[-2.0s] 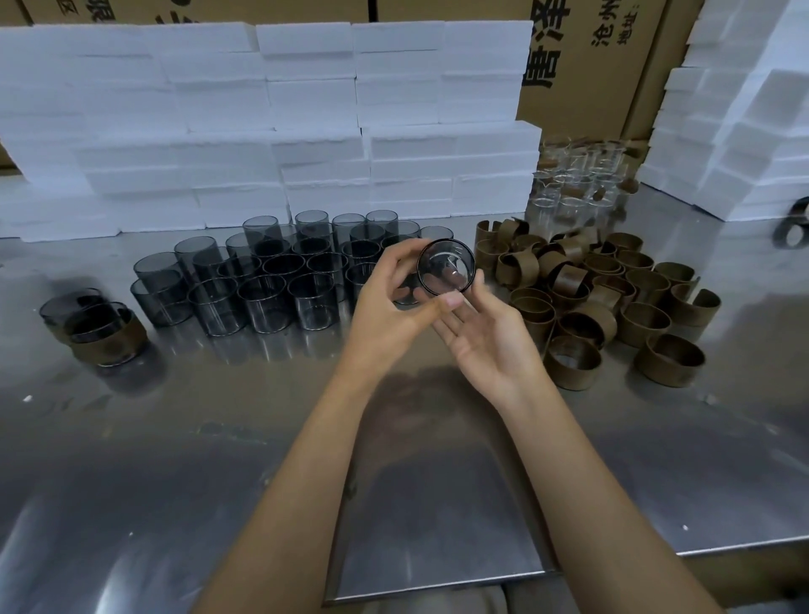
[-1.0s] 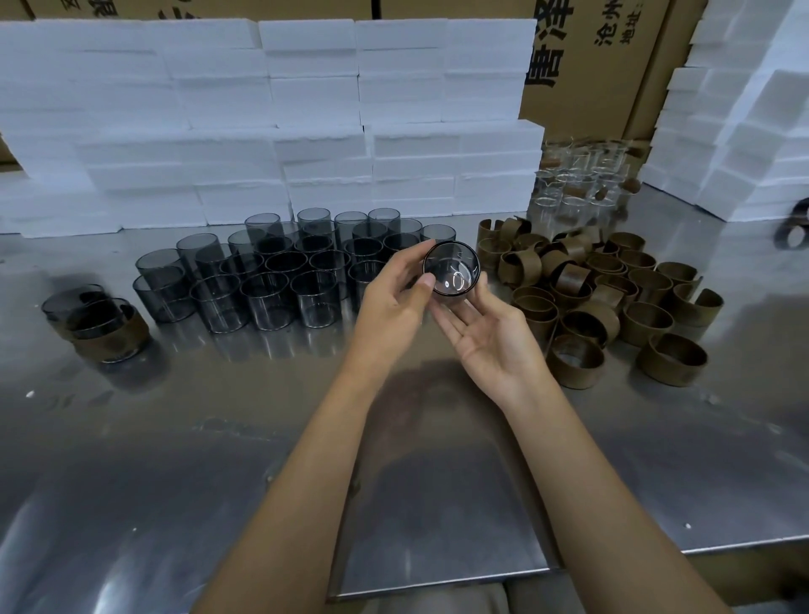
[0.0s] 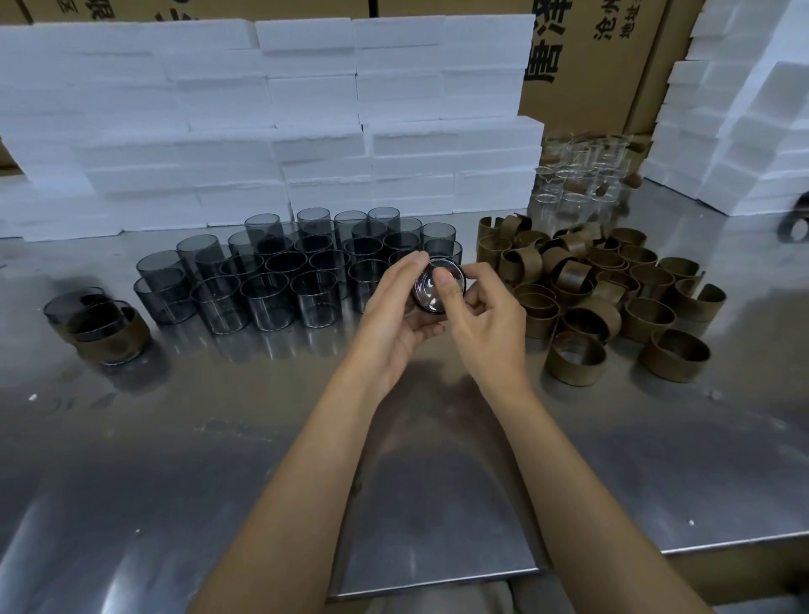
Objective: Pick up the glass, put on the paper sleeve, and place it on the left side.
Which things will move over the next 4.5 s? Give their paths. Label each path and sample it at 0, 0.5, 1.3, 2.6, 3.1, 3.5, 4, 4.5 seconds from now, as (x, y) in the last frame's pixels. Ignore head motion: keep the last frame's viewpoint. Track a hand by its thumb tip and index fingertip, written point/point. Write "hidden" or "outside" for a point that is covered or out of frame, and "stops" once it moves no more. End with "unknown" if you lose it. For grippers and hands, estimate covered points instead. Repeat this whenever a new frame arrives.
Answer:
smoky gray glass: (439, 286) (423, 287) (415, 286) (447, 293) (443, 311) (448, 333) (443, 341) (448, 336)
brown paper sleeve: (537, 315) (531, 310) (480, 255) (454, 315) (444, 327) (448, 343) (443, 337) (448, 323)
left hand: (428, 259)/(432, 260) (420, 263)/(417, 255) (408, 260)/(411, 259) (459, 308)/(451, 272) (451, 269)/(451, 289) (415, 269)/(431, 314) (426, 281)/(442, 309) (430, 260)/(429, 312)
right hand: (440, 273)/(443, 284) (529, 323)/(540, 310) (471, 275)/(481, 270) (474, 250)/(446, 286) (484, 268)/(441, 290) (461, 292)/(443, 307) (445, 293)/(441, 307) (450, 266)/(456, 299)

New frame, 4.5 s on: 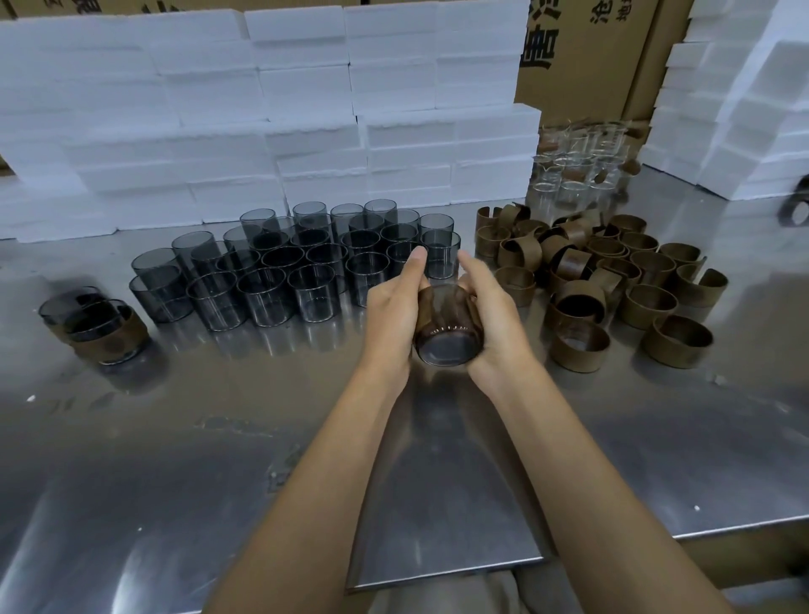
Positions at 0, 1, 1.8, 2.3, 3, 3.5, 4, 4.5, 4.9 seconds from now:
smoky gray glass: (447, 327) (485, 301) (425, 246) (422, 255) (196, 344) (151, 329) (144, 329) stops
brown paper sleeve: (447, 313) (503, 305) (425, 250) (423, 263) (201, 357) (158, 337) (148, 341) stops
smoky gray glass: (315, 292) (315, 292) (315, 292) (315, 292) (315, 292) (315, 292) (314, 292) (449, 249) (452, 258)
gray glass with brown sleeve: (107, 332) (107, 332) (107, 332) (107, 332) (107, 332) (77, 330) (83, 337) stops
left hand: (427, 250)/(428, 302) (500, 300)/(480, 273) (403, 250)/(425, 252) (426, 265)/(428, 254) (230, 340)/(180, 337) (180, 333)/(102, 326) (331, 296)/(314, 287) (433, 246)/(425, 244) (431, 250)/(420, 253)
right hand: (448, 256)/(455, 289) (529, 244)/(500, 271) (449, 260)/(445, 243) (446, 267)/(445, 239) (443, 285)/(439, 281) (444, 286)/(439, 285) (445, 286)/(439, 285) (483, 250)/(424, 271) (473, 252)/(440, 255)

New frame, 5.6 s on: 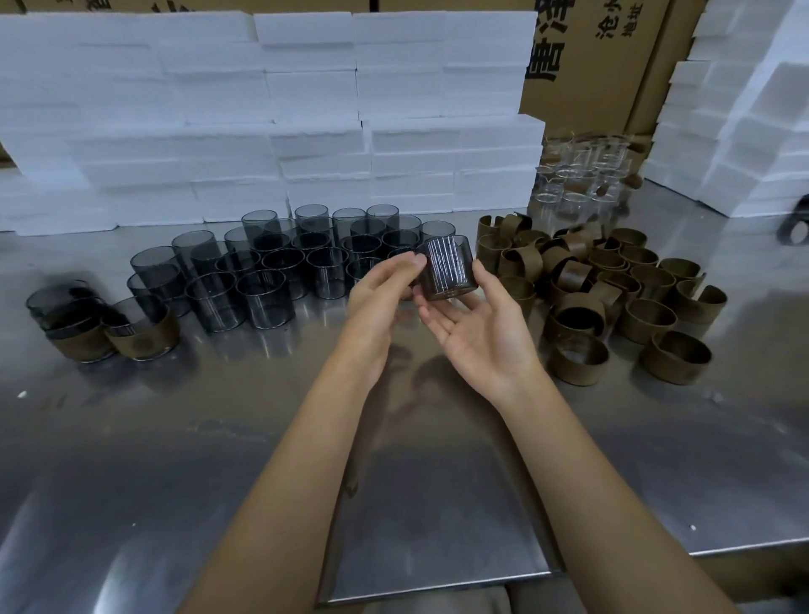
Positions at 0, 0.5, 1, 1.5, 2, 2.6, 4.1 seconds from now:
smoky gray glass: (446, 266) (430, 268) (436, 260) (432, 271) (440, 281) (450, 277) (435, 285)
left hand: (420, 260)/(425, 259) (427, 259)/(436, 265) (416, 251)/(427, 259) (441, 286)/(422, 248) (467, 299)/(433, 259) (422, 268)/(438, 245) (409, 266)/(425, 261)
right hand: (470, 266)/(432, 271) (462, 260)/(427, 280) (454, 271)/(448, 268) (468, 269)/(428, 281) (465, 281)/(436, 276) (470, 280)/(439, 274) (481, 261)/(453, 273)

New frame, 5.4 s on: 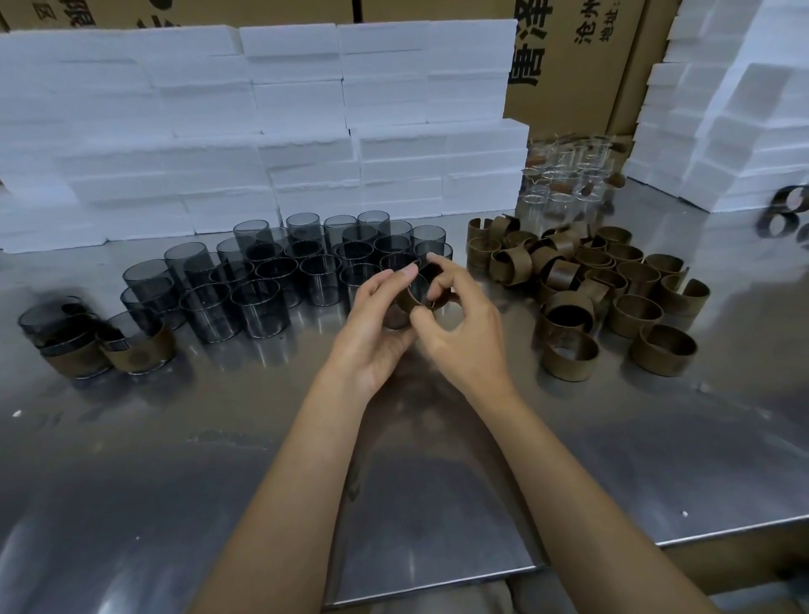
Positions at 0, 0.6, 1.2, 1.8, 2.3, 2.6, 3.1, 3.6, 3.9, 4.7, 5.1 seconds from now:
smoky gray glass: (423, 286) (428, 291) (436, 294) (442, 291) (416, 305) (435, 338) (439, 347) (439, 341) (437, 355) (432, 314) (458, 295)
brown paper sleeve: (430, 301) (430, 303) (443, 305) (439, 308) (416, 322) (434, 348) (437, 344) (439, 333) (437, 336) (417, 321) (472, 297)
left hand: (417, 271)/(405, 273) (433, 284)/(421, 267) (453, 309)/(438, 264) (455, 304)/(445, 266) (389, 276)/(408, 293) (408, 292)/(412, 311) (417, 285)/(425, 313) (414, 277)/(420, 314) (410, 278)/(413, 329) (394, 241)/(415, 300) (429, 285)/(426, 253)
right hand: (421, 308)/(425, 293) (457, 276)/(438, 273) (465, 249)/(425, 278) (481, 250)/(437, 272) (435, 270)/(422, 285) (450, 280)/(409, 311) (426, 299)/(424, 308) (432, 279)/(410, 299) (440, 291)/(451, 318) (432, 290)/(392, 312) (476, 269)/(427, 282)

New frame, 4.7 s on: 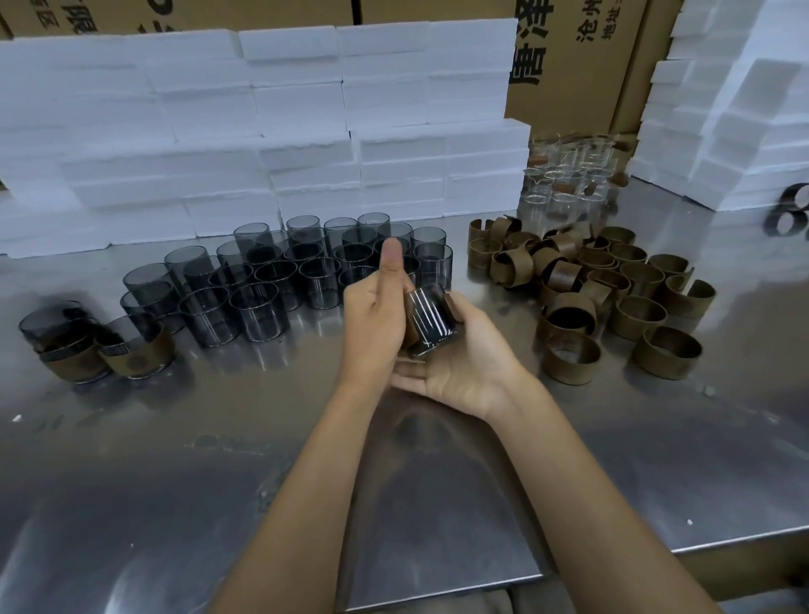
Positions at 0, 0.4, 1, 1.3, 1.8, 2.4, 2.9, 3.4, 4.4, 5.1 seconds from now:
smoky gray glass: (430, 318) (456, 298) (423, 265) (420, 269) (384, 295) (186, 355) (144, 334) stops
brown paper sleeve: (415, 324) (471, 300) (422, 269) (420, 274) (384, 301) (192, 370) (171, 361) (150, 351) stops
smoky gray glass: (259, 311) (259, 311) (259, 311) (259, 311) (259, 311) (259, 311) (259, 311) (272, 305) (432, 287) (434, 267)
gray glass with brown sleeve: (75, 356) (75, 356) (75, 356) (75, 356) (75, 356) (75, 356) (16, 370) (35, 365) stops
left hand: (391, 243)/(413, 303) (427, 288)/(424, 255) (403, 275)/(415, 256) (398, 280)/(415, 262) (411, 296)/(375, 271) (223, 348)/(164, 330) (174, 334)/(130, 311) (285, 306)/(272, 312) (438, 277)/(427, 276) (409, 268)/(422, 270)
right hand: (431, 293)/(391, 315) (475, 271)/(426, 284) (441, 289)/(443, 265) (439, 292)/(441, 266) (427, 300)/(424, 282) (442, 307)/(435, 300) (442, 309)/(434, 303) (440, 309)/(431, 304) (446, 275)/(426, 277) (454, 275)/(431, 274)

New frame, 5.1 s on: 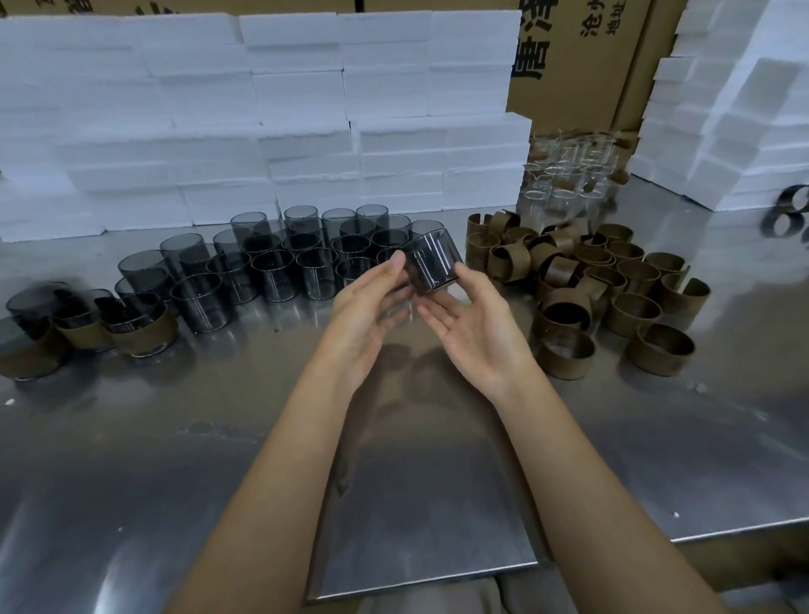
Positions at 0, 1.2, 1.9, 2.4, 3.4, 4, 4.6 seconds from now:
smoky gray glass: (431, 260) (436, 266) (423, 287) (442, 268) (421, 287) (402, 286) (418, 287)
brown paper sleeve: (565, 352) (565, 352) (565, 352) (565, 352) (565, 352) (565, 352) (516, 309)
left hand: (406, 260)/(418, 262) (426, 286)/(416, 254) (428, 260)/(403, 266) (439, 291)/(426, 241) (404, 270)/(430, 279) (392, 261)/(416, 271) (424, 274)/(417, 258)
right hand: (450, 268)/(428, 266) (454, 288)/(433, 269) (444, 280)/(417, 276) (464, 272)/(436, 270) (444, 264)/(424, 272) (435, 286)/(444, 264) (498, 323)/(513, 328)

